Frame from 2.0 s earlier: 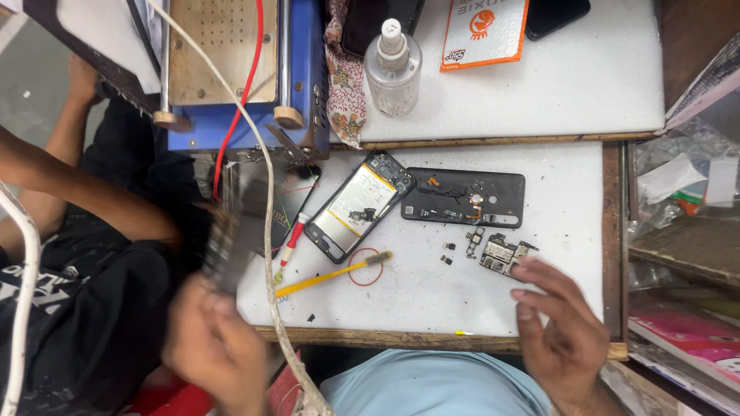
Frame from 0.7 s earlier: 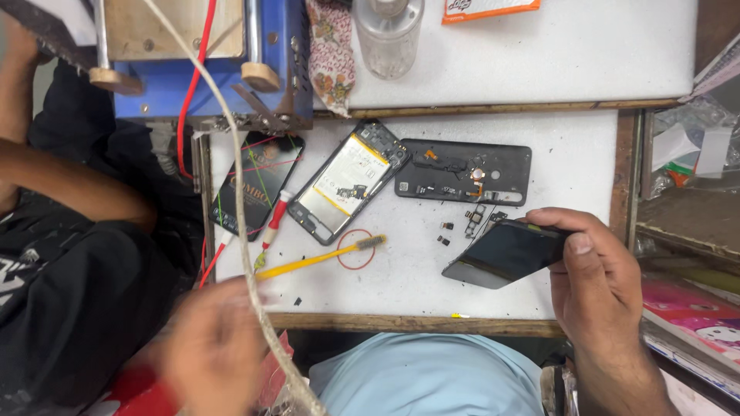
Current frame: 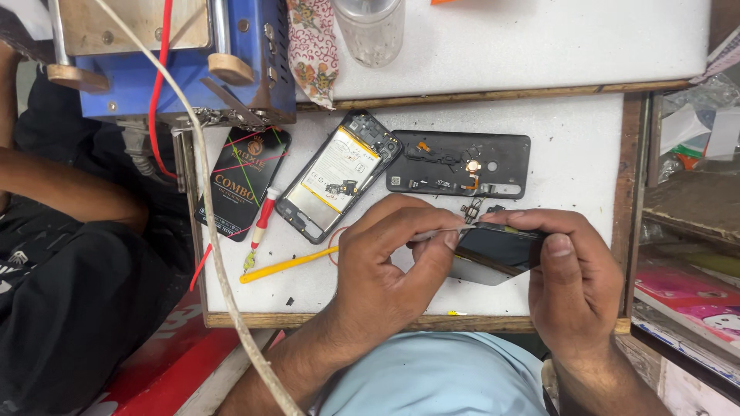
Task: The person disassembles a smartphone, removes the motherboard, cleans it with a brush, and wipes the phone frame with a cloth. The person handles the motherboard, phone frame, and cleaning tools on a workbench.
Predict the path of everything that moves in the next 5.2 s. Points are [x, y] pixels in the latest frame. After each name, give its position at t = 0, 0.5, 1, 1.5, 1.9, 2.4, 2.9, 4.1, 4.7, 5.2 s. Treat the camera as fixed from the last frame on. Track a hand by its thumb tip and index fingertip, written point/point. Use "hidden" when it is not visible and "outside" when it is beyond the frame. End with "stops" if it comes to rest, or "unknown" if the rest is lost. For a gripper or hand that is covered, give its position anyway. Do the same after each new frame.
phone middle frame: [497, 247] [499, 246] [496, 249] [491, 248] [490, 249] [491, 252] [486, 254] [485, 255] [503, 274] [495, 298]
phone display panel with orange flex cable: [495, 254] [498, 253] [494, 256] [489, 255] [488, 257] [489, 259] [484, 261] [488, 262] [503, 278] [495, 303]
small clear plastic piece: [437, 233] [465, 231] [465, 235] [454, 235] [453, 239] [459, 241] [441, 249] hidden hidden hidden
left hand: [449, 234]/[453, 217] [452, 241]/[455, 222] [454, 240]/[459, 219] [450, 236]/[451, 215] [450, 241]/[449, 219] [438, 251]/[455, 222] [440, 244]/[443, 227] [434, 274]/[430, 270] [449, 286]/[449, 271] [439, 336]/[441, 312]
right hand: [563, 241]/[518, 222] [558, 239]/[517, 221] [539, 249]/[514, 229] [539, 249]/[511, 230] [540, 260]/[510, 229] [552, 260]/[513, 232] [548, 263]/[509, 238] [552, 265]/[514, 241] [475, 280]/[505, 254] [434, 305]/[513, 307]

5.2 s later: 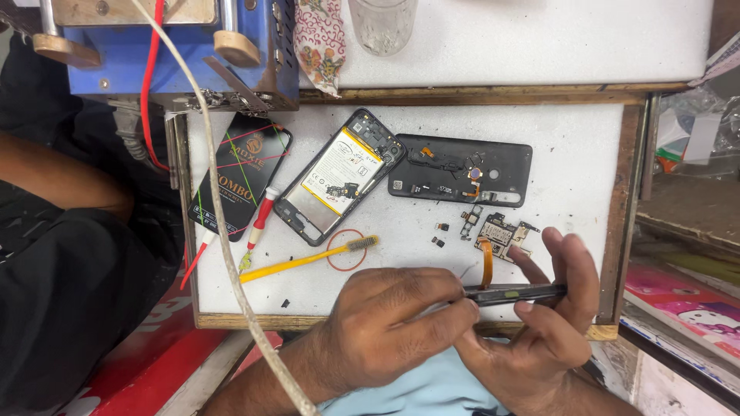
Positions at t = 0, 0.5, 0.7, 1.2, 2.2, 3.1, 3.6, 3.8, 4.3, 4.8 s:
phone middle frame: [515, 294] [502, 275] [504, 275] [507, 269] [539, 238] [487, 257] [509, 246] [511, 257] [497, 257] [494, 252]
phone display panel with orange flex cable: [515, 299] [510, 289] [514, 289] [522, 279] [576, 286] [510, 328] [548, 309] [561, 325] [527, 335] [515, 324]
small clear plastic piece: hidden [447, 311] [467, 326] [485, 311] [413, 260] [450, 239] [449, 275] [446, 276] [453, 300] [459, 302]
left hand: [460, 331]/[467, 307] [432, 308]/[445, 297] [456, 332]/[469, 312] [465, 317]/[482, 292] [411, 277]/[420, 259] [433, 282]/[452, 272] [432, 307]/[471, 307] [450, 303]/[486, 307] [438, 320]/[462, 319] [441, 321]/[454, 322]
right hand: [448, 299]/[536, 304] [457, 294]/[533, 281] [454, 297]/[527, 278] [449, 288]/[520, 272] [482, 247]/[577, 241] [446, 251]/[506, 237] [534, 281]/[575, 264] [545, 281]/[577, 262] [551, 282]/[566, 283] [558, 279]/[571, 274]

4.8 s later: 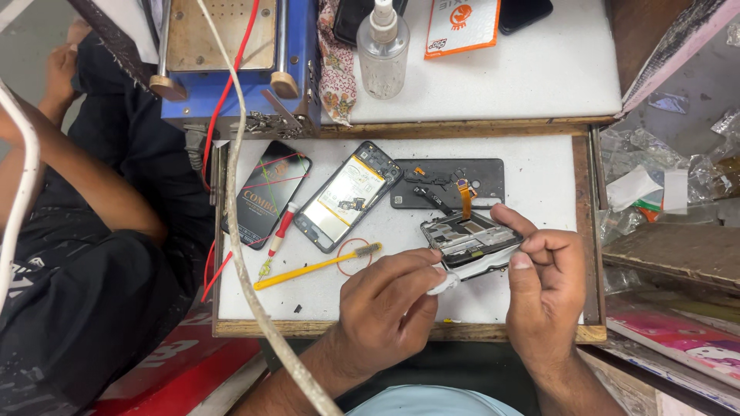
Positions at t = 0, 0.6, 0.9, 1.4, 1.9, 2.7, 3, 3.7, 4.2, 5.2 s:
phone middle frame: [469, 239] [472, 224] [471, 232] [446, 229] [333, 208] [383, 244] [366, 222] [376, 264] [419, 254] [439, 265]
phone display panel with orange flex cable: [480, 263] [474, 238] [479, 256] [468, 271] [560, 261] [569, 78] [556, 101] stops
small clear plastic piece: [445, 283] [449, 255] [394, 214] [316, 157] stops
yellow toothbrush: [318, 267] [318, 267] [318, 267] [318, 267] [318, 267] [318, 267] [318, 267] [318, 267] [318, 267] [386, 154]
phone motherboard: [492, 244] [492, 244] [492, 244] [492, 244] [492, 244] [492, 244] [492, 244] [513, 227] stops
left hand: [429, 285]/[436, 268] [431, 260]/[430, 248] [354, 243]/[349, 223] [428, 250]/[448, 208] [333, 227]/[334, 215] [368, 241]/[370, 223] [353, 219]/[357, 204] [370, 252]/[356, 220] [415, 249]/[397, 206] [376, 162]/[381, 139]
right hand: [520, 256]/[528, 248] [432, 269]/[489, 227] [461, 267]/[504, 232] [489, 302]/[495, 231] [641, 275]/[663, 211] [539, 137]/[566, 135] [519, 177]/[545, 133] [442, 261]/[426, 242] [463, 261]/[463, 230] [449, 311]/[455, 246]

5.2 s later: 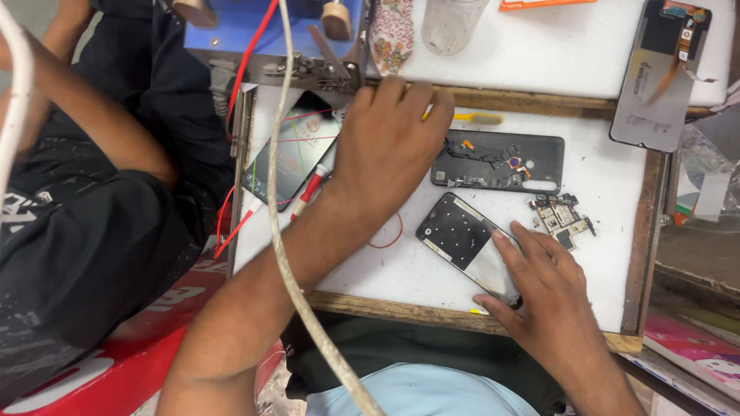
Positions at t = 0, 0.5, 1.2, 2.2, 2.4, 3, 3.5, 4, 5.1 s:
phone middle frame: [472, 248] [513, 214] [468, 245] stops
yellow toothbrush: [445, 117] [429, 104] stops
thin metal blade: [330, 53] [330, 53] [330, 53] [330, 53] [330, 53] [330, 53] [292, 73] [417, 296] [427, 256]
left hand: [429, 125]/[441, 98] [446, 266]/[447, 233] [390, 245]/[388, 224] [275, 174]/[261, 169] [283, 96]/[255, 64] [270, 40]/[271, 19] [296, 68]/[281, 71] [391, 283]/[397, 274] [398, 258]/[400, 247]
right hand: [479, 300]/[498, 231] [573, 244]/[501, 223] [489, 298]/[500, 254] [545, 284]/[540, 288] [557, 282]/[549, 294] [552, 282]/[543, 287] [553, 281]/[543, 284] [511, 315]/[513, 298] [509, 292]/[507, 284]

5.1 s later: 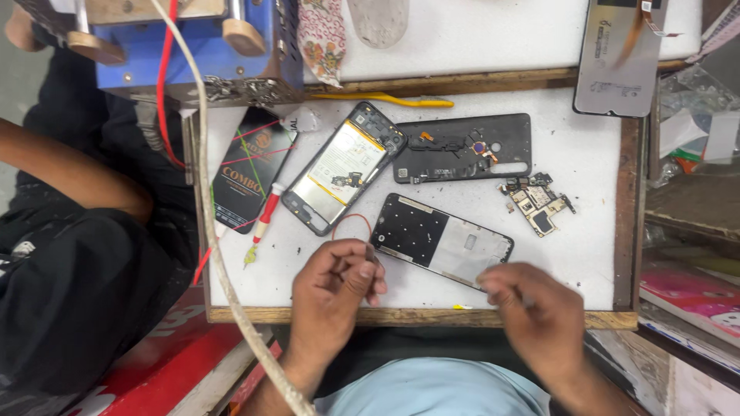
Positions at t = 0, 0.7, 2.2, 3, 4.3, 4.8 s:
left hand: [367, 265]/[370, 252] [314, 278]/[324, 248] [395, 205]/[390, 196] [397, 203]/[392, 193] [432, 218]/[430, 214] [428, 217]/[427, 211]
right hand: [488, 284]/[487, 276] [338, 180]/[338, 171] [468, 301]/[497, 259] [467, 300]/[504, 270] [468, 301]/[507, 280] [466, 303]/[506, 284]

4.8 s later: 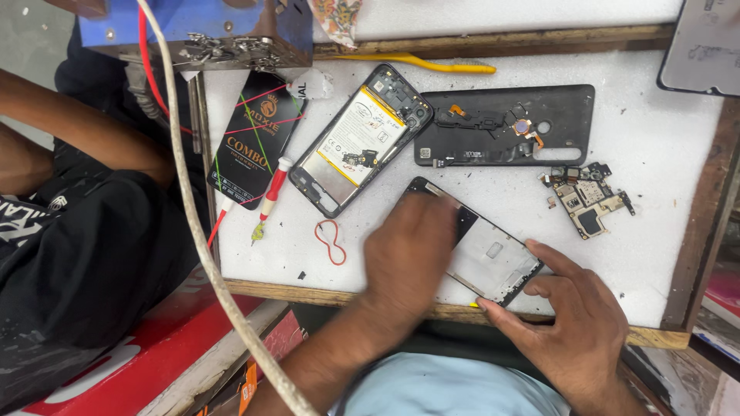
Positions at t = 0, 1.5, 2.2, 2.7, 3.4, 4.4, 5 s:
phone middle frame: [476, 246] [471, 245] [470, 248] [469, 250] [468, 233] stops
left hand: [449, 209]/[448, 203] [429, 192]/[424, 196] [439, 207]/[429, 204] [415, 198]/[408, 197] [486, 253]/[492, 237] [543, 252]/[550, 233] [547, 246]/[549, 232]
right hand: [486, 304]/[534, 291] [485, 305]/[536, 299] [482, 305]/[534, 302] [481, 309]/[527, 297] [531, 278]/[531, 229] [524, 279]/[526, 231] [522, 282]/[529, 231]

